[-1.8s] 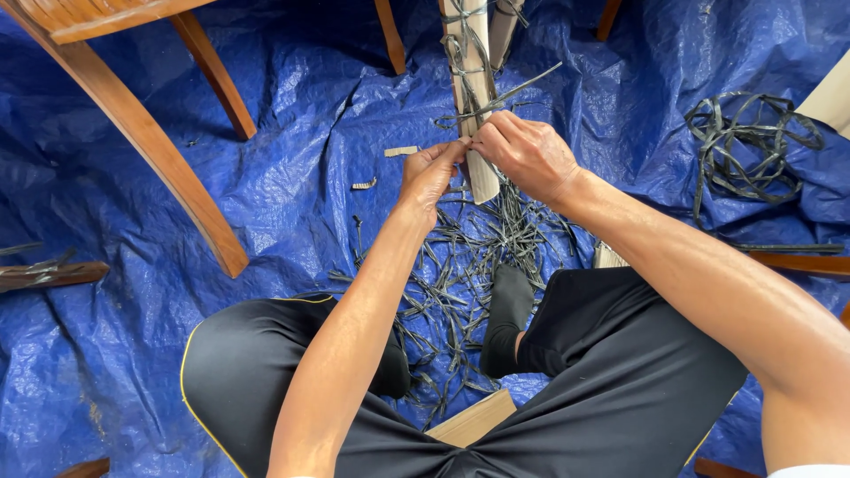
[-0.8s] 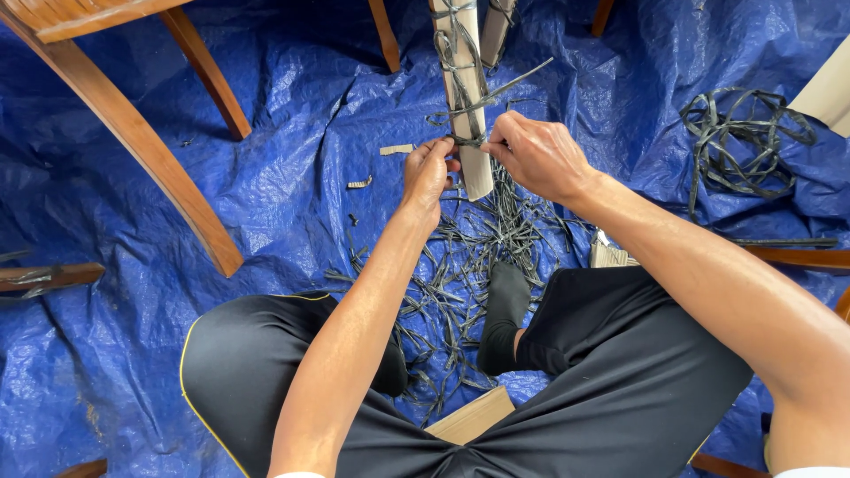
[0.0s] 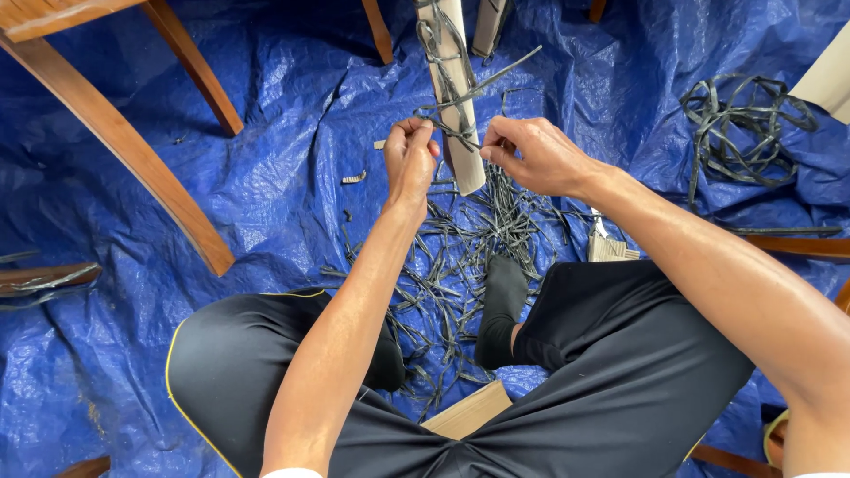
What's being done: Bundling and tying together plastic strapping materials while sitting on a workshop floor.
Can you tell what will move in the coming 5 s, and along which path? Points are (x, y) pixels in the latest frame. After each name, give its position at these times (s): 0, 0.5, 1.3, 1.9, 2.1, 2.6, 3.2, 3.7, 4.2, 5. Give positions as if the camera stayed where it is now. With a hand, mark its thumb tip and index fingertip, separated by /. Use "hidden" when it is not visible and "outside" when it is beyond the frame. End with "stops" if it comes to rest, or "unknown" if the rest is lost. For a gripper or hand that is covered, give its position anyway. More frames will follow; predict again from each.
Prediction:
tangled pile of dark plastic strips: (449, 272) (449, 272) (449, 272) (449, 272) (449, 272) (449, 272) (429, 265) (440, 256) (441, 256) (432, 243)
left hand: (429, 122)/(428, 125) (399, 223)/(397, 220) (443, 222)/(441, 228) (472, 172)/(477, 174) (442, 187)/(449, 173) (376, 292)/(356, 275) (387, 283)/(359, 260) (397, 267)/(373, 246) (418, 295)/(384, 279) (453, 335)/(438, 293)
right hand: (484, 154)/(493, 147) (502, 190)/(513, 175) (529, 209)/(539, 207) (512, 191)/(507, 204) (531, 161)/(537, 188) (559, 169)/(573, 172) (490, 228)/(491, 210) (547, 195)/(542, 181) (595, 223)/(599, 221) (527, 242)/(534, 241)

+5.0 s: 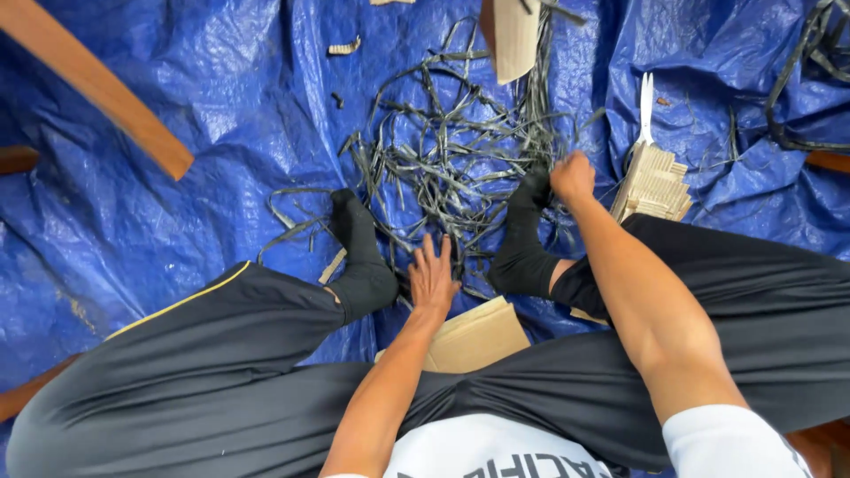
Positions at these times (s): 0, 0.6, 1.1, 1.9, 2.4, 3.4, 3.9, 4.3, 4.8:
tangled pile of dark plastic strips: (438, 159) (429, 147) (436, 160) (425, 160) (398, 161) (414, 137) (411, 143) (406, 156) (406, 158)
left hand: (459, 283)/(444, 234) (444, 232)/(444, 205) (480, 302)/(483, 301) (365, 193)/(339, 179) (288, 235)/(265, 239) (362, 183)/(359, 182) (405, 254)/(385, 239) (368, 251)/(348, 238) (398, 221)/(383, 202)
right hand: (559, 163)/(568, 160) (488, 129)/(501, 108) (542, 206)/(585, 190) (485, 132)/(498, 116) (392, 235)/(381, 197) (445, 180)/(449, 172) (415, 222)/(423, 221) (402, 224)/(412, 221) (424, 205)/(430, 199)

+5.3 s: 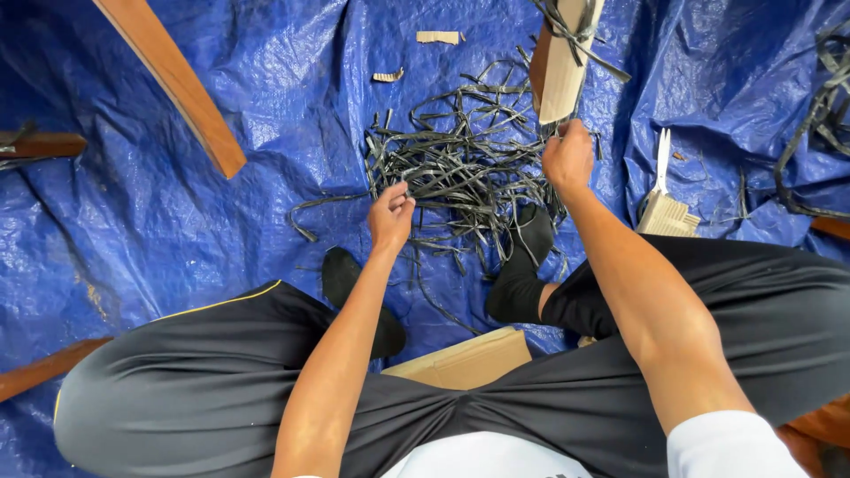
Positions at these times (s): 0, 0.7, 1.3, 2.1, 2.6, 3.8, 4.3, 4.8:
bundle of straight dark plastic strips: (552, 139) (552, 139) (552, 139) (555, 168) (434, 125) (326, 150) (336, 113) (242, 96)
tangled pile of dark plastic strips: (458, 173) (431, 192) (427, 192) (418, 203) (422, 230) stops
left hand: (412, 198)/(406, 183) (388, 201)/(375, 195) (389, 203)/(374, 197) (445, 270)/(446, 254) (412, 128)/(402, 125) (300, 47)/(312, 16) (405, 138)/(404, 111) (272, 90)/(307, 117)
right hand: (553, 138)/(563, 129) (470, 127)/(475, 81) (499, 124)/(500, 111) (543, 122)/(562, 125) (431, 158)/(444, 150) (344, 159)/(349, 175) (360, 149)/(358, 149) (486, 101)/(497, 90)

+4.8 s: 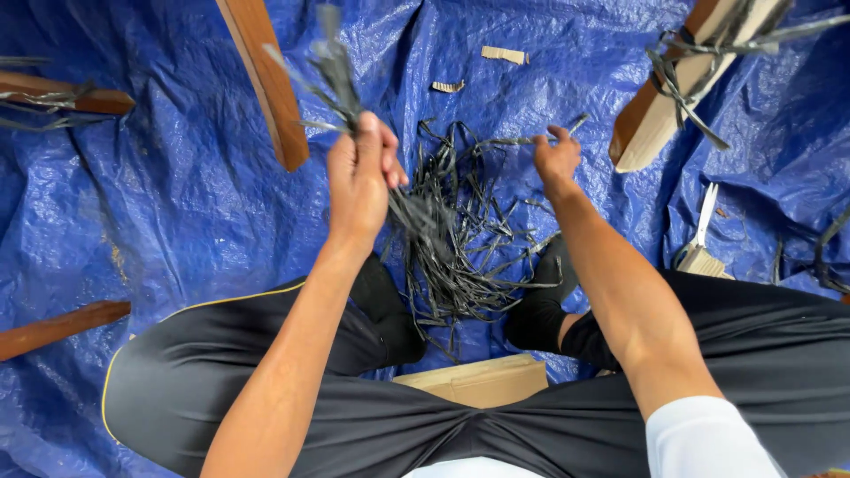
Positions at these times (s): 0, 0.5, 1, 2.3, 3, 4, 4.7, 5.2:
bundle of straight dark plastic strips: (372, 159) (393, 147) (409, 142) (361, 172) (363, 167) (335, 180) (354, 174) (367, 173)
left hand: (359, 115)/(385, 145) (399, 127)/(413, 155) (418, 132)/(405, 111) (374, 138)/(385, 157) (351, 113)/(395, 116) (348, 116)/(346, 148) (371, 126)/(370, 151) (404, 138)/(393, 155)
right hand: (540, 135)/(553, 126) (542, 133)/(557, 133) (432, 141)/(425, 117) (467, 188)/(464, 182) (415, 213)/(404, 196) (494, 205)/(488, 189) (562, 217)/(582, 195) (501, 160)/(502, 164)

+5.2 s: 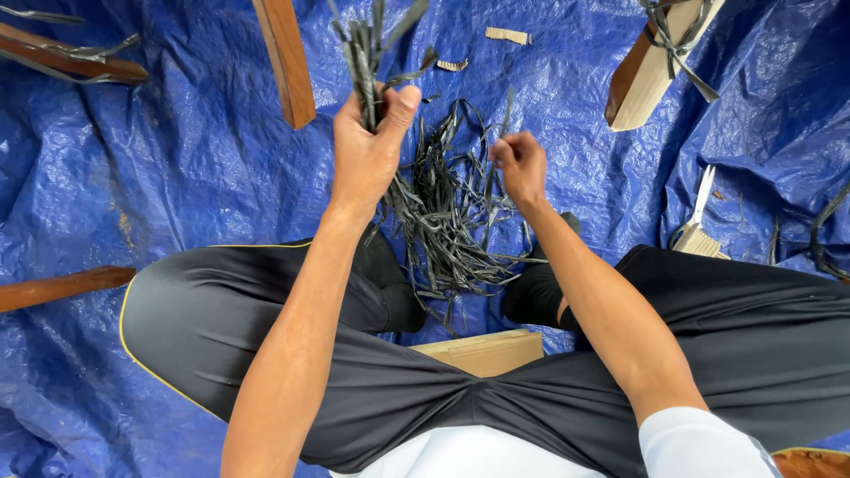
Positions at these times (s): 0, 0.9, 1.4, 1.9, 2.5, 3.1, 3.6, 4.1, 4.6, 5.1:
bundle of straight dark plastic strips: (372, 122) (345, 109) (301, 111) (313, 117) (332, 122) (361, 123) (379, 124) (331, 126) (350, 139) (359, 135)
left hand: (408, 92)/(397, 112) (337, 74)/(365, 107) (276, 60)/(312, 106) (296, 69)/(328, 113) (329, 74)/(351, 108) (373, 85)/(389, 105) (404, 97)/(416, 122) (328, 75)/(350, 112) (364, 107)/(375, 117) (370, 103)/(387, 109)
right hand: (499, 140)/(500, 145) (406, 173)/(405, 180) (432, 199)/(441, 200) (501, 191)/(503, 184) (483, 194)/(482, 185) (444, 123)/(455, 143) (414, 147)/(423, 150) (464, 197)/(465, 193) (484, 197)/(490, 177) (456, 150)/(459, 129)

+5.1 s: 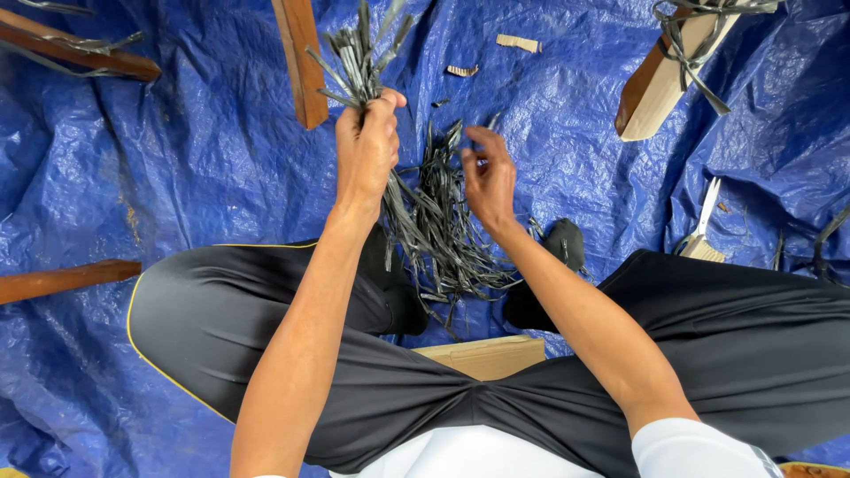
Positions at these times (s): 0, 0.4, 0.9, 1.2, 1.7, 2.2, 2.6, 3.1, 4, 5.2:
bundle of straight dark plastic strips: (372, 130) (398, 121) (444, 141) (412, 134) (375, 125) (374, 123) (384, 129) (354, 121) (358, 125) (419, 139)
left hand: (384, 98)/(400, 105) (407, 110)/(427, 113) (477, 150)/(457, 172) (440, 119)/(436, 152) (401, 95)/(404, 129) (399, 92)/(407, 119) (427, 109)/(427, 109) (363, 76)/(378, 116) (364, 83)/(380, 126) (450, 128)/(437, 168)
right hand: (466, 148)/(470, 127) (443, 119)/(448, 99) (487, 89)/(497, 70) (501, 114)/(500, 107) (475, 218)/(478, 218) (459, 136)/(450, 137) (427, 161)/(421, 161) (424, 178)/(423, 176) (485, 188)/(483, 185) (519, 72)/(515, 58)

